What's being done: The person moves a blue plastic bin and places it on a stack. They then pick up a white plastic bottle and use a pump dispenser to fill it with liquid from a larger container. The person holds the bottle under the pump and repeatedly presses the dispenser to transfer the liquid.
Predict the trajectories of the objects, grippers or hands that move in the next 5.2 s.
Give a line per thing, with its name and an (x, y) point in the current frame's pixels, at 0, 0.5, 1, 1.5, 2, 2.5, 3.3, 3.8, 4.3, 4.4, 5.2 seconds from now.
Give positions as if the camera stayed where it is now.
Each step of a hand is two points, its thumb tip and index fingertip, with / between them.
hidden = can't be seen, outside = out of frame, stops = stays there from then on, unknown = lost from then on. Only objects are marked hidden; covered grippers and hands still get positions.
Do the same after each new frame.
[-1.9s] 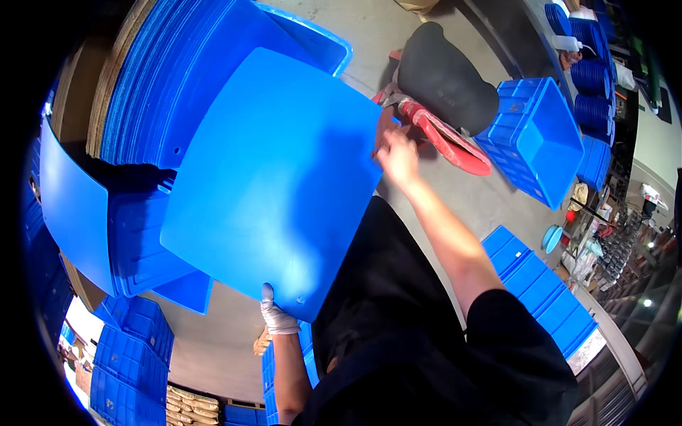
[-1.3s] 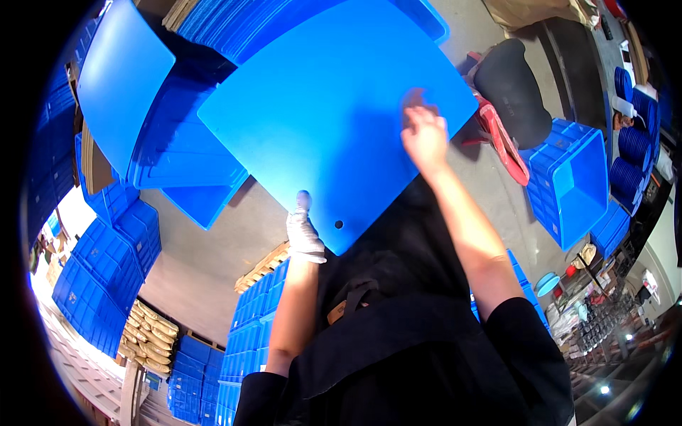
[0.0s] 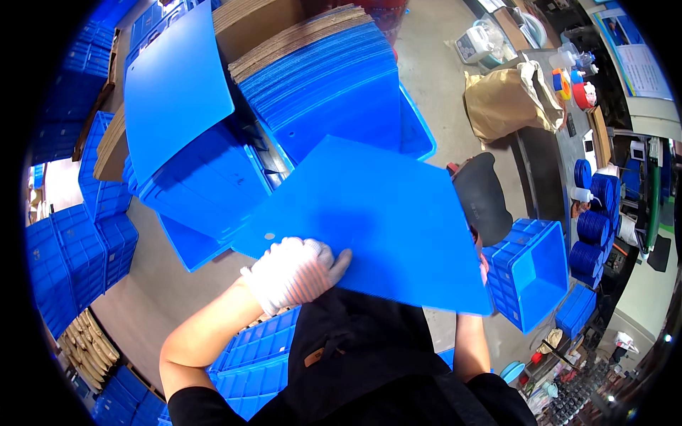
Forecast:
blue plastic sheet with a corner hole: (373, 218) (357, 239) (345, 224) (338, 228) (347, 232) (335, 238) (163, 91) (172, 72) stops
dark brown wiping rag: (476, 243) (455, 239) (355, 256) (306, 224) (402, 184) (462, 245) (455, 246) (433, 204) (324, 91) stops
left hand: (320, 273)/(341, 251) (280, 284)/(258, 269) (299, 292)/(294, 286) (310, 296)/(301, 292) (310, 291)/(301, 285) (301, 289)/(291, 278) (145, 167)/(154, 168) (284, 315)/(277, 308) (271, 305)/(263, 296) (279, 310)/(272, 301) (353, 115)/(353, 108)
right hand: (479, 258)/(469, 244) (456, 242)/(461, 229) (375, 265)/(360, 252) (312, 236)/(303, 232) (394, 203)/(388, 192) (458, 268)/(457, 255) (466, 253)/(465, 238) (438, 207)/(436, 193) (357, 138)/(364, 107) (383, 209)/(387, 189) (468, 271)/(468, 267)

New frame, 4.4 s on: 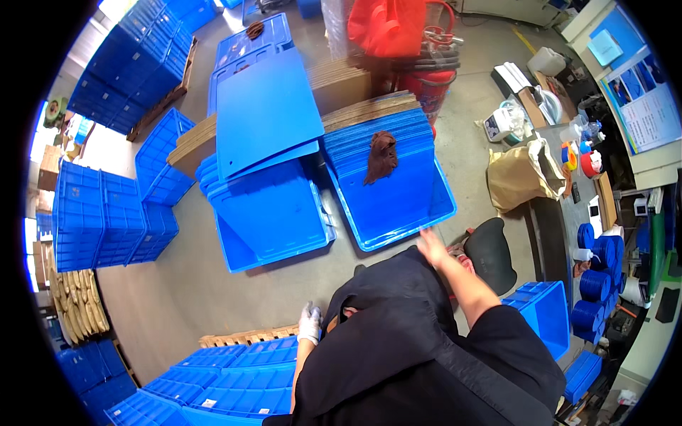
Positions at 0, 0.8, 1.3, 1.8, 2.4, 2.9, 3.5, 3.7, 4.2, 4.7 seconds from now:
left hand: (310, 317)/(303, 311) (396, 178)/(396, 173) (460, 209)/(458, 201) (480, 185)/(478, 184) (498, 169)/(495, 169) (472, 168)/(468, 166) (493, 227)/(487, 225) (498, 248)/(491, 249) (490, 267)/(482, 267) (502, 257)/(497, 256)
right hand: (408, 249)/(412, 235) (470, 311)/(471, 309) (459, 333)/(456, 332) (508, 270)/(505, 273) (528, 234)/(525, 237) (551, 199)/(552, 202) (550, 171)/(554, 170) (554, 172)/(555, 174) (554, 169)/(560, 167) (548, 167)/(548, 168)

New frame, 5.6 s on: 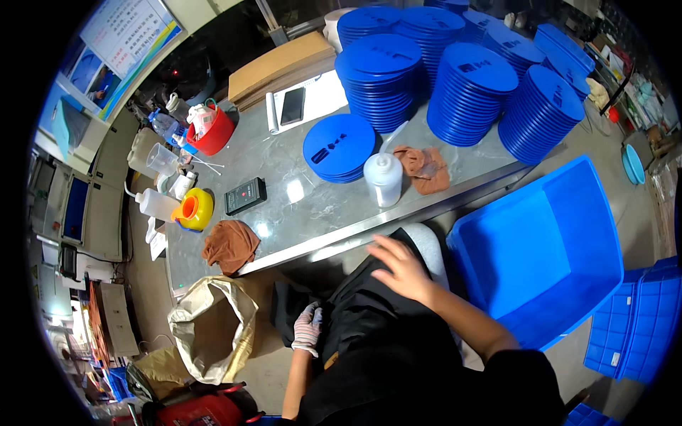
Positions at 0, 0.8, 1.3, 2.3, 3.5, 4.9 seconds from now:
small translucent squeeze bottle: (384, 180) (353, 196) (261, 212) (272, 262) (267, 238) (242, 209)
left hand: (320, 309)/(317, 302) (338, 297)/(330, 283) (344, 286)/(333, 268) (271, 260)/(258, 242) (271, 245)/(235, 238) (231, 203)/(207, 198)
right hand: (374, 274)/(369, 250) (350, 220)/(368, 182) (271, 235)/(280, 199) (300, 280)/(290, 241) (284, 249)/(289, 208) (283, 232)/(286, 188)

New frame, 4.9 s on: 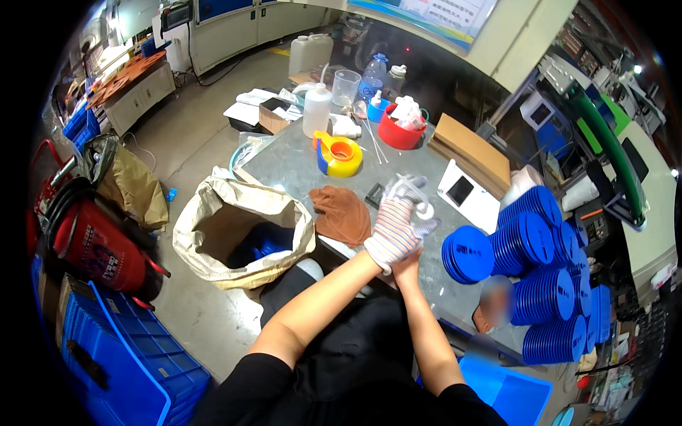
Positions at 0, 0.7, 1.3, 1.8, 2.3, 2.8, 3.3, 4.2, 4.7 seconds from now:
small translucent squeeze bottle: (416, 226) (397, 243) (309, 171) (365, 214) (403, 242) (403, 236) (404, 230) (407, 243) (400, 242)
large translucent squeeze bottle: (317, 111) (317, 111) (316, 111) (317, 173) (424, 340) (427, 314) (428, 303) (421, 304) (414, 307)
left hand: (433, 224)/(424, 199) (436, 232)/(442, 224) (293, 143)/(294, 135) (218, 148)/(222, 138) (413, 250)/(416, 218) (420, 231)/(427, 209) (423, 230)/(428, 207) (417, 249)/(425, 214) (402, 323)/(401, 291)
right hand: (381, 252)/(414, 232) (320, 180)/(332, 165) (303, 109)/(340, 99) (312, 199)/(354, 154) (415, 351)/(450, 319) (418, 326)/(449, 290) (420, 313)/(450, 280) (413, 305)/(440, 279) (406, 302)/(433, 277)

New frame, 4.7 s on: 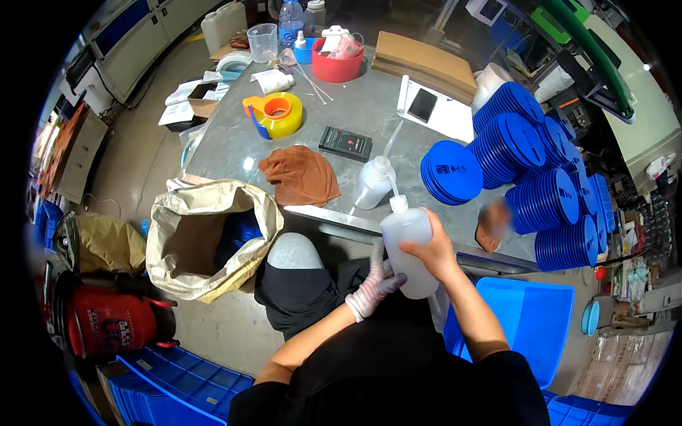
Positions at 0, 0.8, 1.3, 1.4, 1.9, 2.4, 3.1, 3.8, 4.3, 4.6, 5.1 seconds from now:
large translucent squeeze bottle: (410, 250) (410, 254) (406, 255) (407, 256) (407, 252) (401, 249) (401, 246) stops
left hand: (404, 273)/(392, 235) (410, 271)/(410, 247) (414, 269)/(417, 244) (415, 269)/(417, 243) (422, 266)/(427, 241) (422, 266)/(435, 244) (428, 269)/(437, 245) (430, 266)/(439, 245) (429, 268)/(436, 243) (425, 263)/(434, 241) (423, 262)/(429, 239)
right hand: (400, 247)/(422, 209) (403, 261)/(420, 225) (407, 256)/(425, 224) (409, 255)/(426, 226) (415, 253)/(430, 226) (417, 255)/(437, 228) (419, 255)/(445, 226) (417, 254)/(449, 220) (417, 253)/(444, 225) (413, 251)/(439, 225) (412, 251)/(438, 226)

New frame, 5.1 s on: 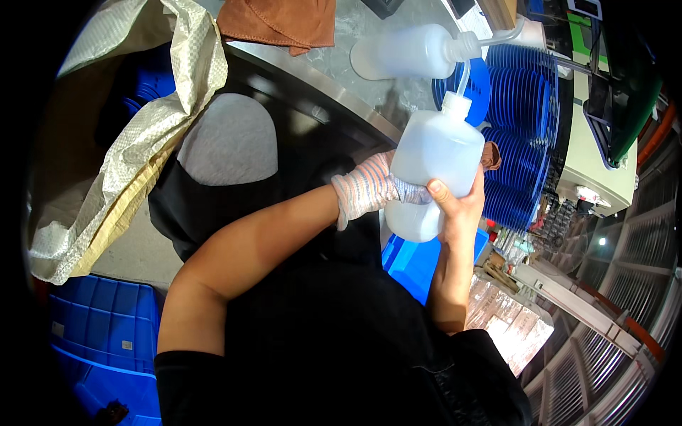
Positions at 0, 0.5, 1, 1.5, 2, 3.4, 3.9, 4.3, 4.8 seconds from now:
left hand: (429, 193)/(433, 159) (426, 195)/(432, 158) (427, 194)/(431, 160) (428, 197)/(432, 163) (429, 197)/(431, 164) (428, 196)/(430, 164) (429, 196)/(430, 162) (430, 195)/(431, 163) (434, 174)/(426, 139)

